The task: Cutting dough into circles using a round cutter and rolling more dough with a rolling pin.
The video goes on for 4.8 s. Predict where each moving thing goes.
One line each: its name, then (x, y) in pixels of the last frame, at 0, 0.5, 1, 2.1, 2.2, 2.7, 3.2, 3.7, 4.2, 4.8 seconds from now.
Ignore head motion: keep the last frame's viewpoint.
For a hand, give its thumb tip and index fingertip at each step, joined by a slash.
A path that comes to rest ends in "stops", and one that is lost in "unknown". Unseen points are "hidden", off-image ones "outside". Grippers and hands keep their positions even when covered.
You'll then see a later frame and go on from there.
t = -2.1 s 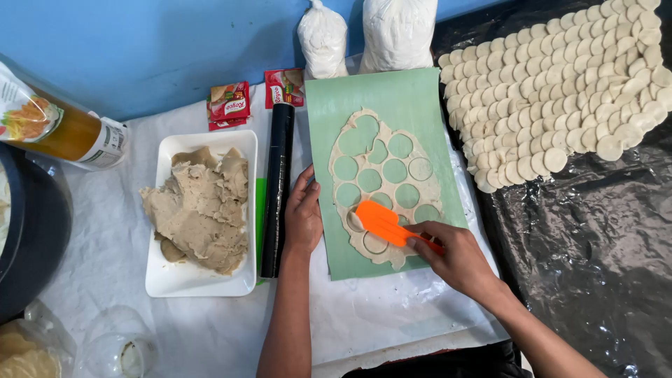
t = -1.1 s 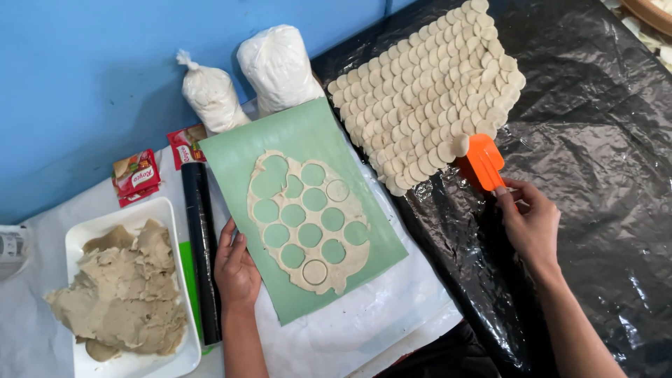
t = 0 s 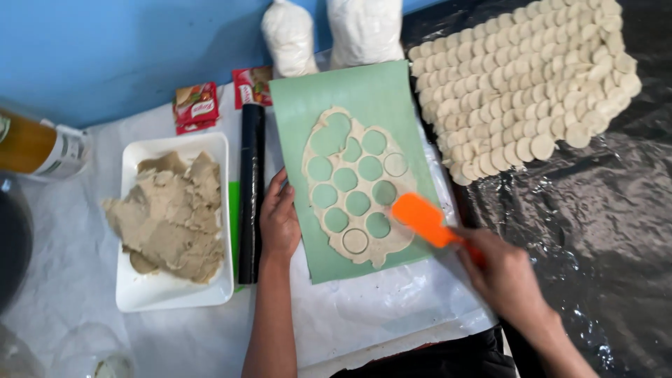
orange spatula: (441, 234) (401, 245) (400, 237) (437, 220) (479, 213) (596, 194) (609, 186) (530, 197) (467, 237) (448, 230)
green plastic mat: (357, 171) (357, 171) (357, 171) (357, 171) (357, 171) (357, 171) (357, 171) (363, 174) (373, 197) (365, 202)
thin sheet of dough: (357, 188) (357, 188) (357, 188) (357, 188) (357, 188) (357, 188) (357, 188) (357, 188) (363, 208) (364, 217)
round dough disc: (355, 240) (355, 240) (355, 240) (391, 204) (435, 185) (568, 144) stops
left hand: (292, 188)/(292, 166) (291, 188)/(293, 166) (292, 187)/(294, 165) (294, 189)/(295, 168) (295, 189)/(296, 167) (294, 187)/(295, 166) (296, 184)/(297, 164) (296, 186)/(297, 166) (297, 196)/(296, 175) (317, 301)/(299, 286)
right hand: (459, 249)/(456, 229) (416, 258)/(411, 239) (414, 243)/(409, 228) (450, 228)/(446, 222) (492, 223)/(490, 215) (604, 203)/(606, 195) (616, 207)/(623, 185) (535, 217)/(544, 198) (482, 259)/(480, 237) (462, 249)/(456, 225)

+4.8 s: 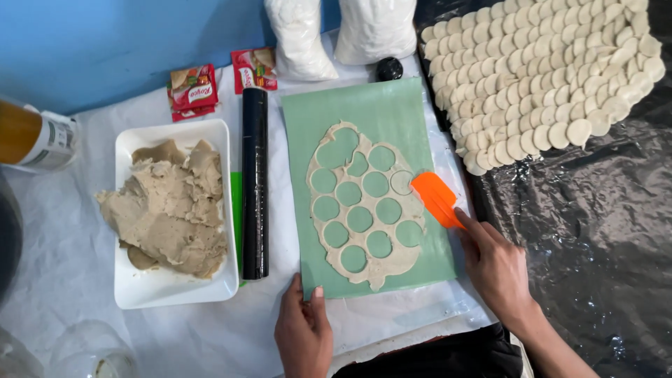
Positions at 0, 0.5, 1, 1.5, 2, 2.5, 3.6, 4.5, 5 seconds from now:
orange spatula: (450, 216) (400, 253) (417, 237) (414, 284) (395, 230) (461, 207) (422, 162) (380, 201) (440, 206)
thin sheet of dough: (364, 205) (358, 204) (356, 205) (361, 200) (364, 180) (363, 183) (360, 189) (362, 218) (374, 218)
left hand: (319, 290)/(300, 275) (313, 284)/(300, 266) (321, 290)/(304, 267) (345, 304)/(304, 264) (353, 308)/(311, 265) (333, 294)/(316, 271) stops
right hand: (464, 235)/(459, 211) (418, 283)/(405, 251) (448, 263)/(431, 237) (439, 297)/(418, 265) (414, 234)/(398, 248) (473, 224)/(473, 201) (438, 174)/(430, 153) (403, 201)/(374, 190) (460, 225)/(450, 201)

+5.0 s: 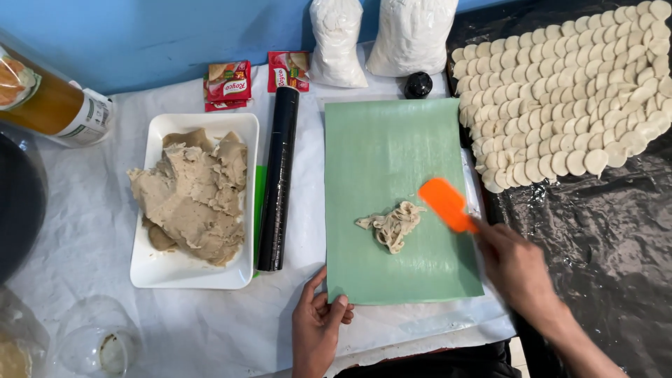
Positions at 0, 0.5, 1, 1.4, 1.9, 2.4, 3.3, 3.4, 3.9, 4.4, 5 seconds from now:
orange spatula: (462, 220) (406, 249) (420, 253) (413, 220) (423, 250) (525, 174) (509, 186) stops
black rolling pin: (278, 178) (278, 178) (278, 178) (278, 178) (278, 178) (280, 178) (374, 240) (375, 238) (377, 247) (375, 227) (372, 195)
thin sheet of dough: (394, 226) (383, 234) (381, 232) (382, 232) (380, 231) (381, 230) (381, 230) (381, 230) (377, 229) (383, 232) (380, 219)
left hand: (344, 296)/(328, 269) (344, 295)/(329, 267) (345, 296)/(328, 267) (346, 296)/(329, 269) (345, 296)/(327, 269) (300, 221)/(269, 194) (351, 262)/(357, 229) (353, 257)/(359, 223) (337, 273)/(363, 238) (342, 246)/(349, 215) (359, 169)/(330, 136)
right hand: (479, 241)/(471, 217) (440, 296)/(413, 249) (458, 297)/(430, 260) (443, 241)/(423, 210) (477, 294)/(437, 253) (527, 230)/(534, 192) (430, 278)/(429, 246) (419, 237)/(423, 203) (419, 258)/(424, 216) (420, 236)/(425, 194) (409, 160)/(413, 132)

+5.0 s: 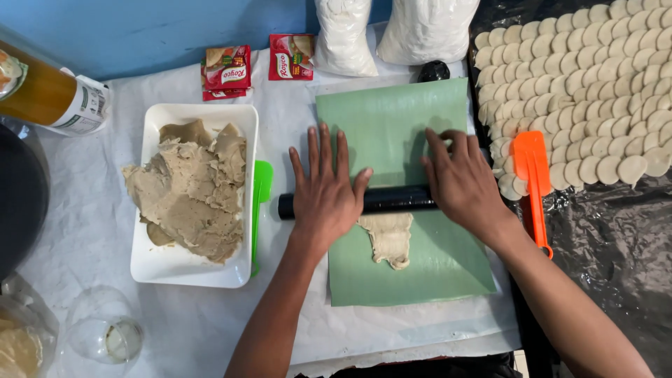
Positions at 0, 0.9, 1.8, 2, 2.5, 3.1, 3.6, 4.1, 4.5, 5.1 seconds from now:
black rolling pin: (380, 200) (389, 249) (389, 240) (384, 238) (357, 231) (386, 292) (388, 253) (391, 263) (388, 273) (388, 224)
thin sheet of dough: (387, 228) (383, 230) (385, 214) (386, 230) stops
left hand: (367, 172)/(338, 135) (376, 270)/(369, 234) (366, 260)/(362, 230) (366, 264)/(358, 233) (340, 271)/(320, 242) (364, 316)/(361, 284) (369, 273)/(362, 235) (369, 293)/(365, 254) (365, 296)/(359, 266) (362, 192)/(334, 156)
right hand: (422, 164)/(427, 133) (424, 240)/(432, 216) (420, 267)/(432, 222) (420, 304)/(415, 281) (414, 277)/(416, 260) (444, 300)/(454, 286) (423, 256)/(428, 215) (433, 284)/(451, 237) (439, 293)/(440, 254) (427, 185)/(435, 147)

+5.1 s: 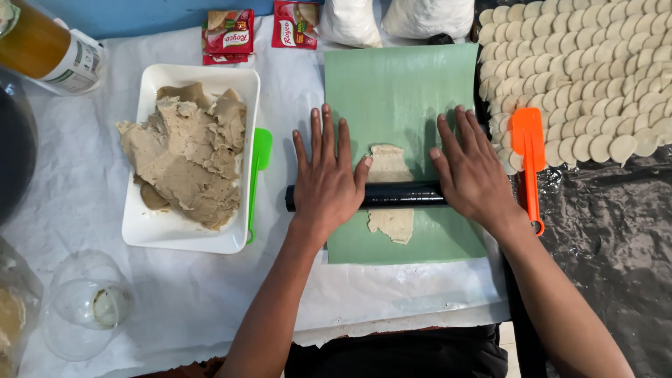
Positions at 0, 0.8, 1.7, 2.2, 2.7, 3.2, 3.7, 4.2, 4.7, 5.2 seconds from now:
green plastic mat: (403, 153) (403, 156) (404, 181) (404, 181) (404, 181) (406, 182) (408, 220) stops
black rolling pin: (388, 194) (389, 243) (391, 215) (387, 209) (391, 210) (386, 173) (388, 212) (386, 226) (384, 198) (377, 161)
thin sheet of dough: (387, 194) (386, 197) (397, 220) (394, 215) (392, 221) (392, 213) (395, 249) (391, 248) (393, 246) (389, 236)
left hand: (367, 157)/(339, 120) (358, 264)/(356, 240) (371, 209)/(352, 174) (382, 199)/(350, 149) (373, 220)/(349, 182) (371, 128)/(336, 89) (376, 231)/(367, 196) (371, 247)/(361, 216) (370, 185)/(351, 149) (359, 107)/(332, 78)
right hand: (433, 153)/(443, 116) (433, 284)/(428, 267) (428, 206)/(434, 166) (424, 182)/(439, 139) (421, 207)/(431, 171) (410, 109)/(423, 66) (407, 142)/(410, 113) (424, 238)/(434, 201) (418, 173)/(425, 133) (403, 93)/(414, 97)

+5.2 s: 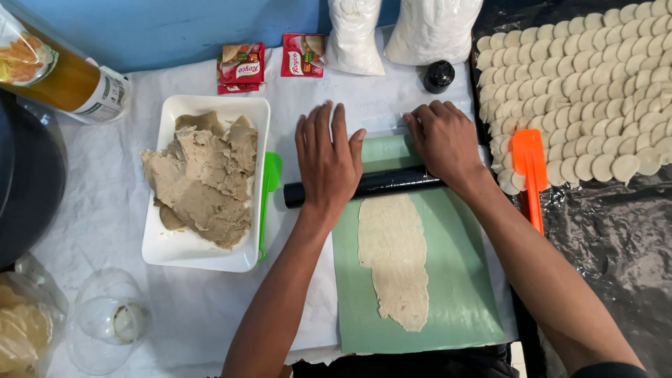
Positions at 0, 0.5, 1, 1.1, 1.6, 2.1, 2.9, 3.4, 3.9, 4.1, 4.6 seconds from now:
black rolling pin: (382, 184) (380, 182) (386, 203) (387, 196) (383, 160) (383, 176) (390, 214) (393, 238) (396, 278) (396, 274) (307, 211)
thin sheet of dough: (395, 257) (393, 259) (394, 252) (396, 254) (397, 252) (395, 248) (392, 245) (393, 241) stops
left hand: (363, 134)/(338, 109) (370, 200)/(361, 167) (376, 223)/(362, 189) (378, 204)/(356, 168) (369, 127)/(343, 98) (377, 195)/(365, 163) (367, 191)/(344, 159) (377, 244)/(352, 205) (371, 300)/(363, 269) (370, 302)/(359, 274) (313, 248)/(284, 231)
right hand: (406, 120)/(417, 122) (414, 123)/(419, 126) (420, 206)/(422, 173) (417, 186)/(419, 145) (411, 101)/(422, 106) (421, 115)/(430, 128) (427, 186)/(444, 146) (429, 234)/(448, 190) (430, 365)/(426, 320) (432, 356)/(430, 334) (523, 228)/(545, 236)

